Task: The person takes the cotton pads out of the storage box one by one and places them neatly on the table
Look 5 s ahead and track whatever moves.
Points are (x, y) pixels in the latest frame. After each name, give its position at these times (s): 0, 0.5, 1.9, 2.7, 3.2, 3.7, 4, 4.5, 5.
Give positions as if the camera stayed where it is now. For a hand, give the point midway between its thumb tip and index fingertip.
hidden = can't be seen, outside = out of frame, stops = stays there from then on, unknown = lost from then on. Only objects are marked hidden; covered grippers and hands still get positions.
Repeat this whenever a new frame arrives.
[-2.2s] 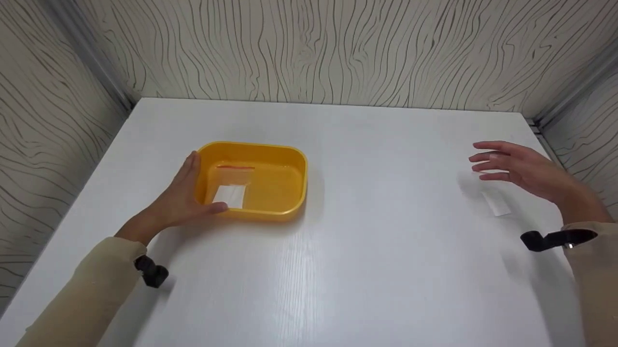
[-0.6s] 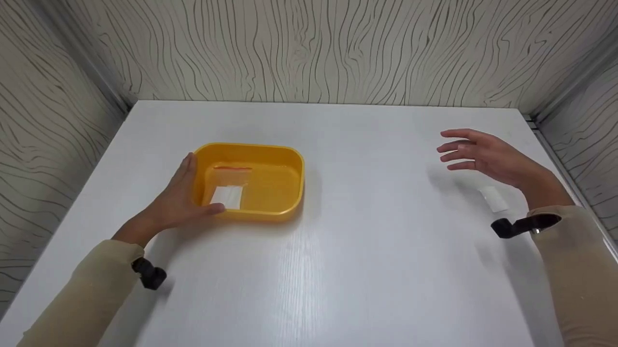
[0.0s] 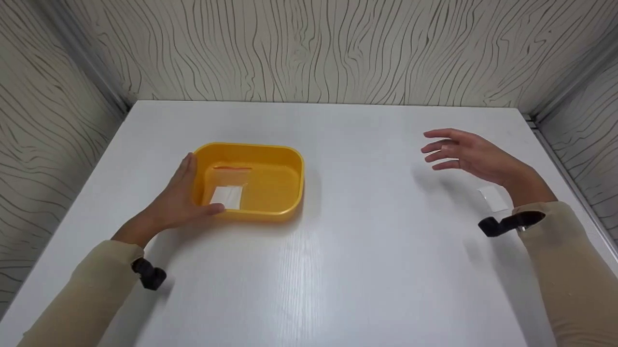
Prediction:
right hand: (439, 152) (429, 154) (399, 153) (386, 156) (373, 159) (361, 159) (354, 159) (344, 159) (334, 157)

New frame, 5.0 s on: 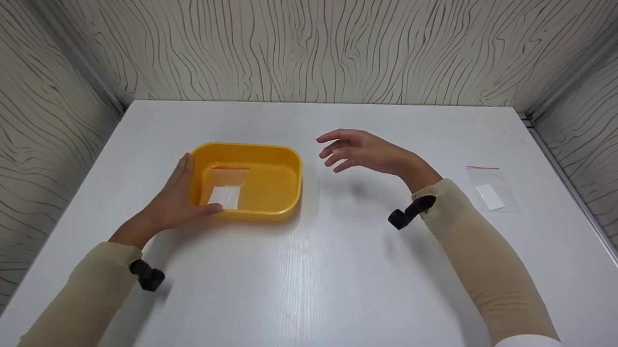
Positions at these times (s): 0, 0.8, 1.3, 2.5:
right hand: (332, 157) (313, 160) (300, 162) (267, 163)

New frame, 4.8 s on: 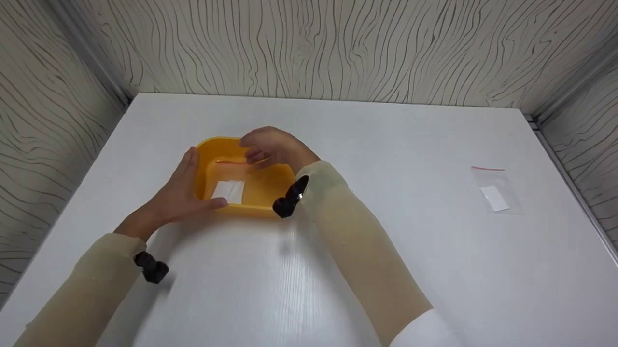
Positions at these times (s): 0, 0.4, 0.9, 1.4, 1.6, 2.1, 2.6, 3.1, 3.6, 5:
right hand: (248, 152) (251, 156) (253, 164) (250, 168) (247, 169) (242, 169) (233, 176) (231, 173) (228, 178) (239, 173)

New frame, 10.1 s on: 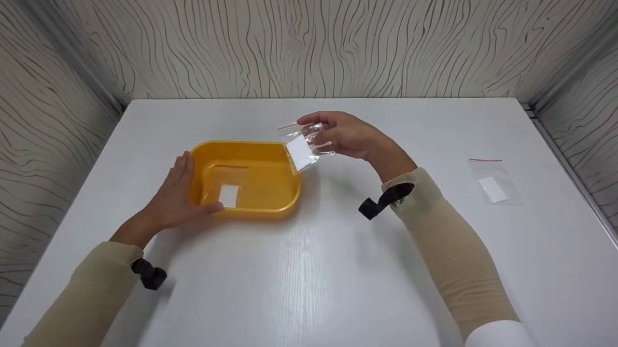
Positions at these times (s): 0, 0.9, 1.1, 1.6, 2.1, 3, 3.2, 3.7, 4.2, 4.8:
cotton pad in clear zip bag: (305, 147) (330, 147) (339, 146) (361, 148) (382, 151) (420, 162) (427, 166) (439, 170) (444, 175) (449, 180)
right hand: (312, 143) (339, 143) (346, 143) (368, 145) (389, 149) (426, 159) (434, 162) (446, 168) (452, 174) (455, 179)

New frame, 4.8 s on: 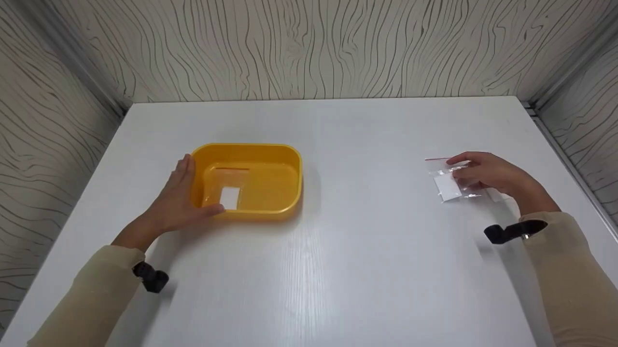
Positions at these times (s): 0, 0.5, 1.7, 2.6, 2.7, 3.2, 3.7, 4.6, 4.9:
right hand: (456, 178) (461, 181) (464, 182) (461, 173) (461, 172) (455, 168) (447, 166) (424, 165) (416, 165)

